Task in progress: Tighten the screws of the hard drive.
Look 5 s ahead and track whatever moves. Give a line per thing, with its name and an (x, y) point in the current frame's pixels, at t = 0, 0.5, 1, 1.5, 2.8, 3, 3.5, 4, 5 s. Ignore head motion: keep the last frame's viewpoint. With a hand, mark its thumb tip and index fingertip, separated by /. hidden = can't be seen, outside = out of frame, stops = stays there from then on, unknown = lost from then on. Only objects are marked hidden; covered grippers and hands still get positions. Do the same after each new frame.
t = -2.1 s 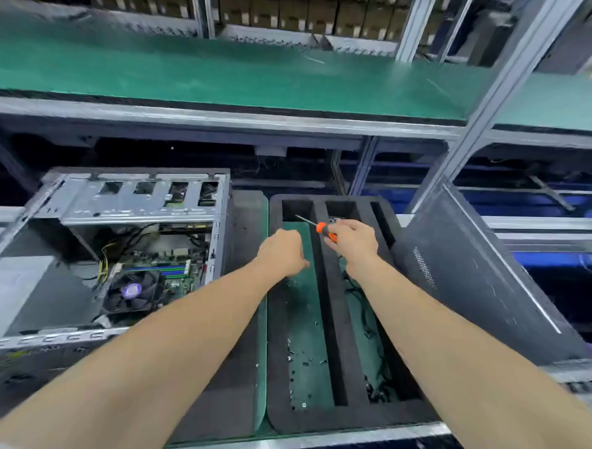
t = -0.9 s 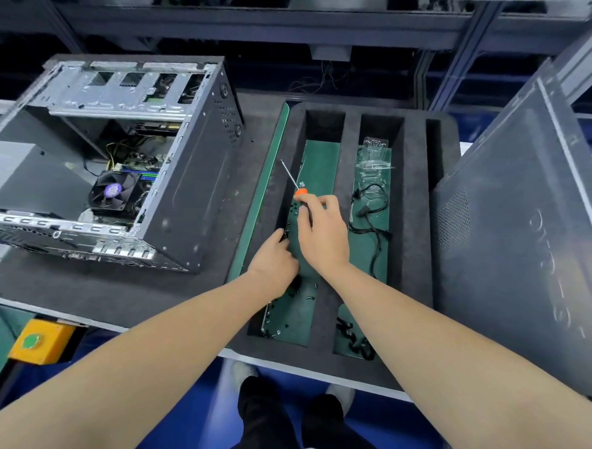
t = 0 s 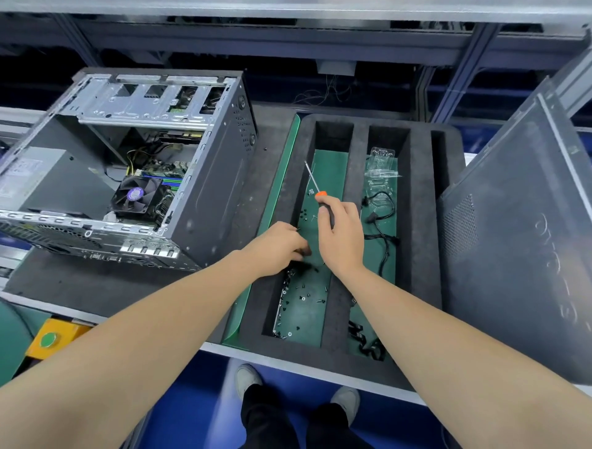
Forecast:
orange and black screwdriver: (322, 197) (321, 197) (323, 197) (311, 148) outside (153, 23) (158, 38) (159, 44) (177, 45)
left hand: (306, 256)/(309, 253) (295, 283)/(298, 279) (292, 277)/(297, 270) (275, 145)/(279, 150) (168, 105)/(188, 83) (161, 111)/(203, 99) (170, 116)/(209, 111) (195, 88)/(190, 81) (177, 35)/(203, 43)
right hand: (326, 208)/(318, 198) (326, 209)/(318, 199) (328, 208)/(320, 197) (329, 160)/(325, 153) outside outside (144, 3)/outside outside outside

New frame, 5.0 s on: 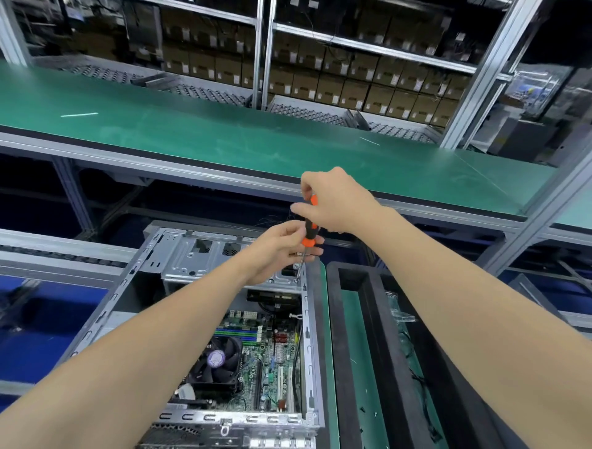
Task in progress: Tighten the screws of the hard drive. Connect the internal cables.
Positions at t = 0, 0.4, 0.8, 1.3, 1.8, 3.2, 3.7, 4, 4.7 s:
orange and black screwdriver: (309, 241) (308, 239) (307, 240) (309, 244) (308, 245) (361, 277) (349, 412) (344, 417) (342, 407)
left hand: (308, 233)/(316, 235) (307, 226)/(318, 233) (306, 229)/(318, 234) (306, 230)/(319, 243) (304, 227)/(317, 232) (358, 255)/(355, 237) (349, 379)/(356, 371) (332, 394)/(345, 383) (413, 379)/(420, 374)
right hand: (293, 206)/(308, 202) (290, 203)/(316, 205) (294, 209)/(309, 209) (295, 210)/(309, 213) (301, 212)/(315, 211) (362, 273)/(357, 276) (348, 406)/(355, 406) (342, 409)/(353, 409) (430, 385)/(423, 374)

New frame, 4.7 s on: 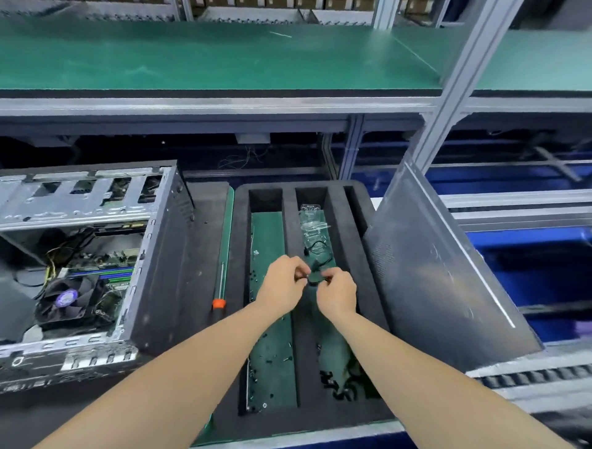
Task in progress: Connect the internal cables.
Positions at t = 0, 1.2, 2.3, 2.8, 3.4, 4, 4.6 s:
black cable with connectors: (315, 274) (330, 183) (149, 182) (64, 214) (71, 229) (54, 211) (71, 236)
left hand: (301, 280)/(308, 274) (301, 216)/(284, 189) (111, 180)/(139, 187) (33, 220)/(40, 217) (19, 222)/(37, 205) outside/(25, 229) (30, 230)/(59, 239)
right hand: (327, 283)/(324, 274) (372, 188)/(361, 189) (172, 139)/(163, 137) (46, 204)/(36, 198) (35, 244)/(40, 235) (19, 165)/(30, 207) (38, 189)/(18, 216)

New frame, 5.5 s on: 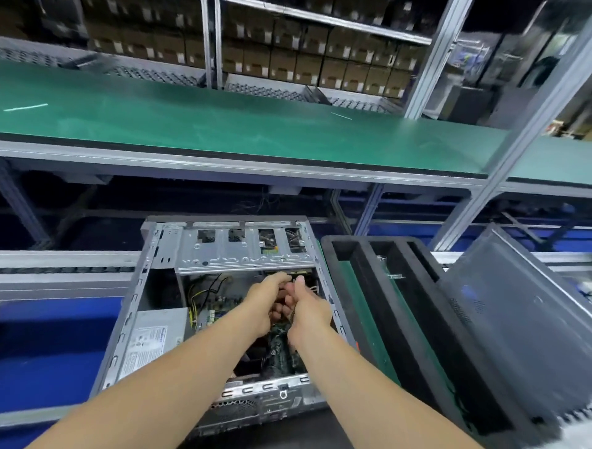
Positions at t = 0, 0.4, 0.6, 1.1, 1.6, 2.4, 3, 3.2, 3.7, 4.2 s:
black cable with connectors: (287, 305) (288, 305) (294, 305) (297, 301) (298, 301) (298, 300) (277, 312) (276, 293) (262, 283) (278, 288)
left hand: (293, 281)/(294, 291) (302, 277)/(299, 291) (303, 277)/(301, 290) (305, 280)/(301, 285) (304, 277)/(301, 287) (304, 275)/(302, 291) (270, 285)/(280, 302) (252, 275)/(268, 281) (230, 257)/(233, 248) (258, 264)/(262, 269)
right hand: (297, 276)/(283, 287) (300, 275)/(289, 288) (300, 282)/(289, 288) (304, 278)/(291, 289) (303, 277)/(291, 284) (303, 277)/(294, 279) (289, 286)/(311, 279) (299, 279)/(296, 263) (264, 302)/(268, 283) (289, 289)/(284, 288)

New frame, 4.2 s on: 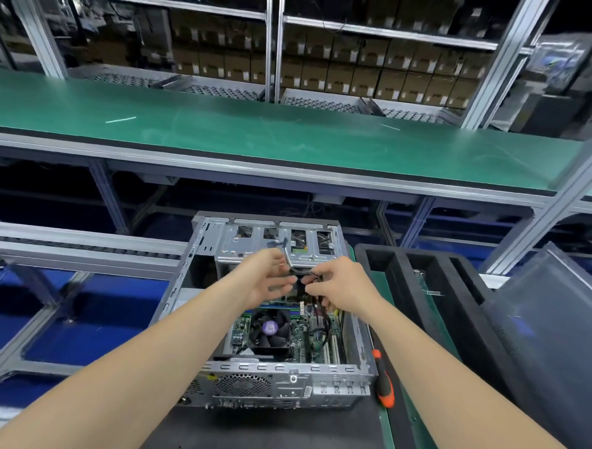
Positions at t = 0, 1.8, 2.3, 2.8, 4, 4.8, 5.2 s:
black cable with connectors: (301, 283) (277, 280) (278, 279) (278, 279) (279, 278) (261, 279) (261, 279)
left hand: (285, 259)/(288, 264) (254, 280)/(253, 277) unknown
right hand: (311, 286)/(307, 284) (287, 294)/(288, 289) unknown

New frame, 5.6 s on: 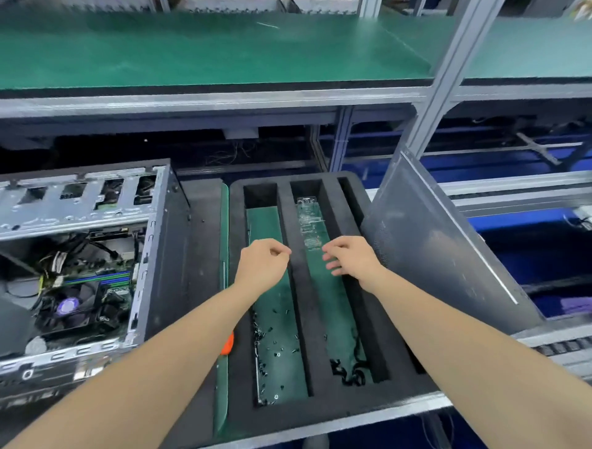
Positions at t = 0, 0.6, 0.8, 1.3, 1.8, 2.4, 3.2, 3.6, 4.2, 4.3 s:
curly black data cable: (352, 372) (352, 372) (352, 368) (329, 259) (287, 184) (55, 171) outside outside outside (2, 214)
left hand: (281, 252)/(294, 251) (306, 288)/(316, 286) (303, 291)/(315, 289) (319, 245)/(313, 239) (275, 209)/(275, 219) (72, 186)/(101, 199) outside (11, 206)/(19, 230) (18, 207)/(23, 221) outside/(21, 203)
right hand: (327, 250)/(325, 254) (335, 332)/(335, 329) (327, 331)/(330, 329) (322, 211)/(315, 221) (329, 111)/(315, 110) (173, 111)/(157, 131) (181, 120)/(142, 117) (16, 143)/(14, 151) (79, 204)/(107, 222) (110, 205)/(123, 215)

